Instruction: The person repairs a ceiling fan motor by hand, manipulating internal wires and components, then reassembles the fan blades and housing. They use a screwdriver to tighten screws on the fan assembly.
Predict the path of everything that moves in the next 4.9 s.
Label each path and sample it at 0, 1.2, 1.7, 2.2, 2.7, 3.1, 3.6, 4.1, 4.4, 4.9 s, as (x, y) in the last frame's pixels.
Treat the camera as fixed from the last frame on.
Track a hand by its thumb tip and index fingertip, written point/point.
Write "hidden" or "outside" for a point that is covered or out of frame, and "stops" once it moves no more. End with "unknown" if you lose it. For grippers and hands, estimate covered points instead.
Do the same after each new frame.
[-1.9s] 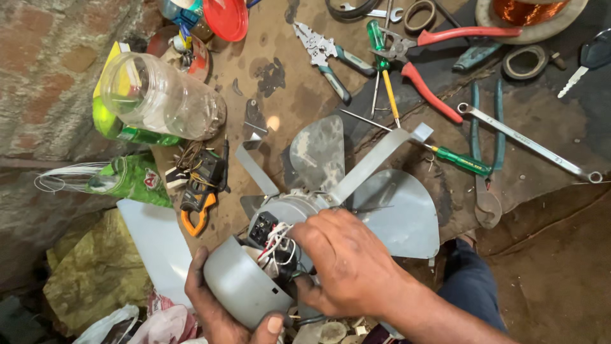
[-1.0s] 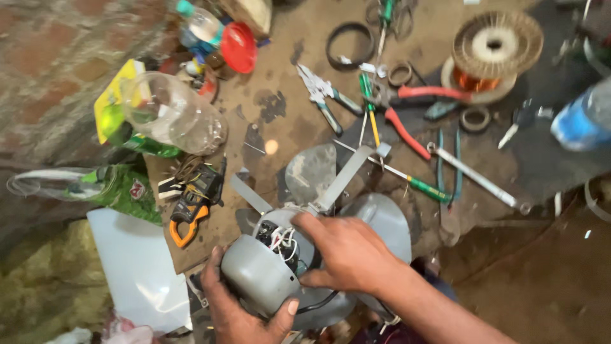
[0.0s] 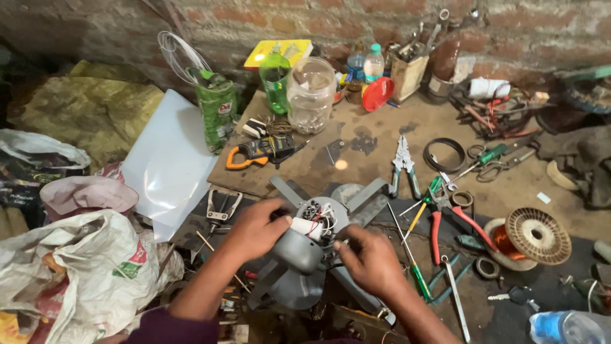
grey round motor cover: (298, 250) (292, 263) (292, 263) (292, 263) (292, 263) (292, 263) (289, 277) (301, 275) (313, 272) (301, 286)
white cylindrical capacitor with wires: (305, 228) (311, 235) (305, 230) (301, 236) (303, 226) (314, 218) (301, 239) (301, 232) (304, 238) (301, 246)
left hand: (287, 222)/(286, 209) (304, 246)/(314, 201) (298, 249)/(311, 198) (296, 250)/(303, 204) (303, 228)/(301, 219) (322, 209)/(309, 197) (292, 225)/(295, 231) (293, 225)/(294, 222) (302, 249)/(304, 229) (300, 246)/(302, 242)
right hand: (334, 246)/(340, 242) (325, 245)/(324, 226) (330, 243)/(324, 228) (333, 248)/(331, 231) (337, 249)/(342, 232) (338, 250)/(343, 232) (320, 266)/(323, 254) (328, 305)/(331, 273) (343, 298)/(348, 268) (333, 316)/(329, 277)

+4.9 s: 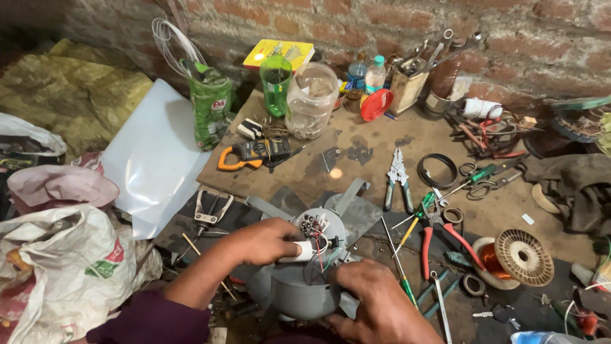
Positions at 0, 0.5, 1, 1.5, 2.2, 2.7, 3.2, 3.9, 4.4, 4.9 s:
grey fan motor with blades and brackets: (319, 233) (315, 238) (312, 237) (321, 234) (310, 240) (307, 241) (310, 241) (317, 242) (324, 240) (317, 235)
grey round motor cover: (305, 291) (293, 299) (288, 301) (292, 298) (291, 291) (291, 291) (291, 291) (285, 300) (278, 296) (311, 291)
white cylindrical capacitor with wires: (298, 250) (303, 261) hidden hidden (304, 262) (305, 257) (309, 254) (310, 259) (316, 262) (323, 264)
left hand: (298, 251)/(299, 247) (301, 258)/(296, 248) (317, 264)/(294, 255) (311, 250)/(297, 246) (297, 248)/(290, 247) (300, 252)/(294, 237) (317, 269)/(310, 229) (301, 268)/(314, 251) (308, 258)/(326, 242) (309, 277)/(318, 231)
right hand: (336, 323)/(333, 284) (319, 332)/(323, 305) (305, 324)/(314, 307) (300, 325)/(309, 296) (321, 255)/(318, 248) (322, 251)/(314, 243) (320, 250)/(316, 241) (322, 328)/(327, 285) (301, 328)/(312, 300) (328, 320)/(332, 280)

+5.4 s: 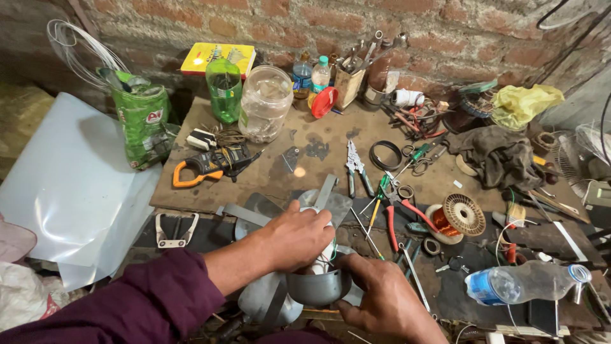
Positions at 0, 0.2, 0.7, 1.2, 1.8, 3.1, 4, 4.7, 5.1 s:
grey round motor cover: (319, 285) (319, 285) (321, 287) (329, 293) stops
white cylindrical capacitor with wires: (325, 254) (325, 252) (326, 250) (326, 251) (323, 242) (343, 217) (318, 218) (314, 214) (317, 220)
left hand: (318, 248)/(319, 239) (318, 271)/(319, 239) (319, 274)/(327, 227) (316, 274)/(331, 222) (317, 261)/(321, 221) (304, 229)/(312, 204) (306, 230)/(308, 212) (303, 239)/(307, 221) (305, 246)/(305, 201)
right hand: (344, 307)/(339, 269) (347, 307)/(342, 269) (341, 284)/(346, 280) (345, 285)/(363, 277) (330, 241)/(341, 233) (343, 233)/(344, 202) (316, 230)/(327, 209) (319, 235)/(316, 197) (323, 240)/(307, 203)

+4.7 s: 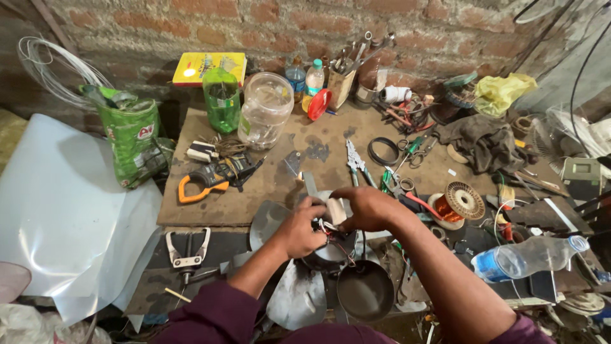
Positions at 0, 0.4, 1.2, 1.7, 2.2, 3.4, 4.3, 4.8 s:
grey fan motor with blades and brackets: (326, 240) (328, 237) (327, 234) (328, 237) (331, 237) (329, 232) (328, 253) (332, 220)
white cylindrical capacitor with wires: (335, 211) (340, 216) (337, 214) (339, 214) (339, 214) (337, 217) (339, 267) (347, 227)
left hand: (328, 236)/(328, 218) (333, 242)/(326, 199) (336, 243)/(321, 208) (336, 242)/(323, 207) (333, 242)/(323, 207) (345, 244)/(328, 198) (325, 230)/(324, 216) (335, 214)/(331, 207)
right hand: (344, 231)/(335, 195) (348, 235)/(327, 201) (340, 216)/(344, 198) (347, 245)/(362, 216) (342, 239)/(357, 224) (349, 224)/(349, 216) (364, 292)/(361, 277) (362, 241)/(356, 224)

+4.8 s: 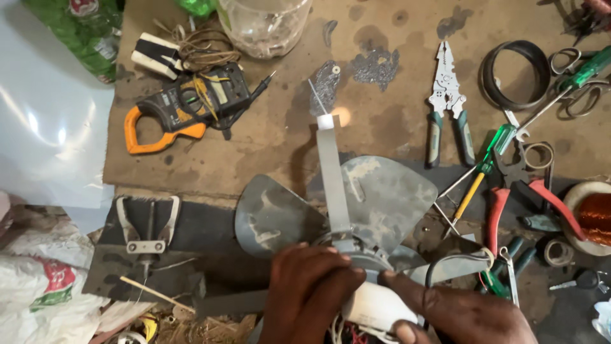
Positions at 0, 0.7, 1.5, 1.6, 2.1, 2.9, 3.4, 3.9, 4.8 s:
grey fan motor with blades and brackets: (355, 285) outside outside outside outside outside outside outside outside
white cylindrical capacitor with wires: (380, 308) (372, 336) (368, 336) (368, 334) (359, 308) (361, 295) (365, 281) (367, 281) (382, 298)
left hand: (357, 305)/(354, 274) outside/(344, 304) outside/(342, 313) outside/(340, 307) (352, 335)/(336, 271) outside/(336, 332) outside outside (341, 339)/(328, 316)
right hand: (407, 323)/(402, 278) (392, 342)/(385, 294) (388, 343)/(380, 294) outside/(386, 295) outside/(380, 311) (373, 316)/(369, 271) (377, 297)/(383, 271) (363, 300)/(370, 248) (378, 297)/(403, 280)

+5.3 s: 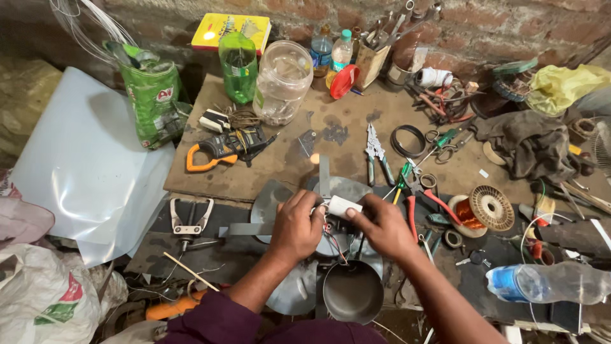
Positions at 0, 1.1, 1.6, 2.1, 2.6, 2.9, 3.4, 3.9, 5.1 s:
grey fan motor with blades and brackets: (331, 227) (332, 231) (330, 228) (337, 226) (337, 226) (337, 226) (334, 226) (336, 239) (345, 237)
grey round motor cover: (352, 292) (352, 292) (352, 292) (352, 292) (352, 292) (353, 293) (388, 227) (393, 223) (399, 212)
white cylindrical capacitor with wires: (345, 208) (360, 211) (360, 244) (359, 245) (331, 239) (326, 242) (337, 241) (343, 248) (345, 243)
left hand: (323, 209)/(320, 203) (313, 227)/(310, 198) (342, 254)/(317, 204) (329, 263)/(307, 220) (328, 259)/(320, 221) (322, 259)/(319, 220) (343, 265)/(329, 224) (358, 265)/(325, 233) (349, 257)/(337, 242)
right hand: (350, 216)/(365, 218) (366, 207)/(373, 216) (369, 249)/(376, 255) (371, 243)/(373, 254) (362, 303)/(363, 269) (371, 321)/(374, 308) (414, 219)/(412, 211) (394, 184)/(393, 193) (386, 213)/(371, 181)

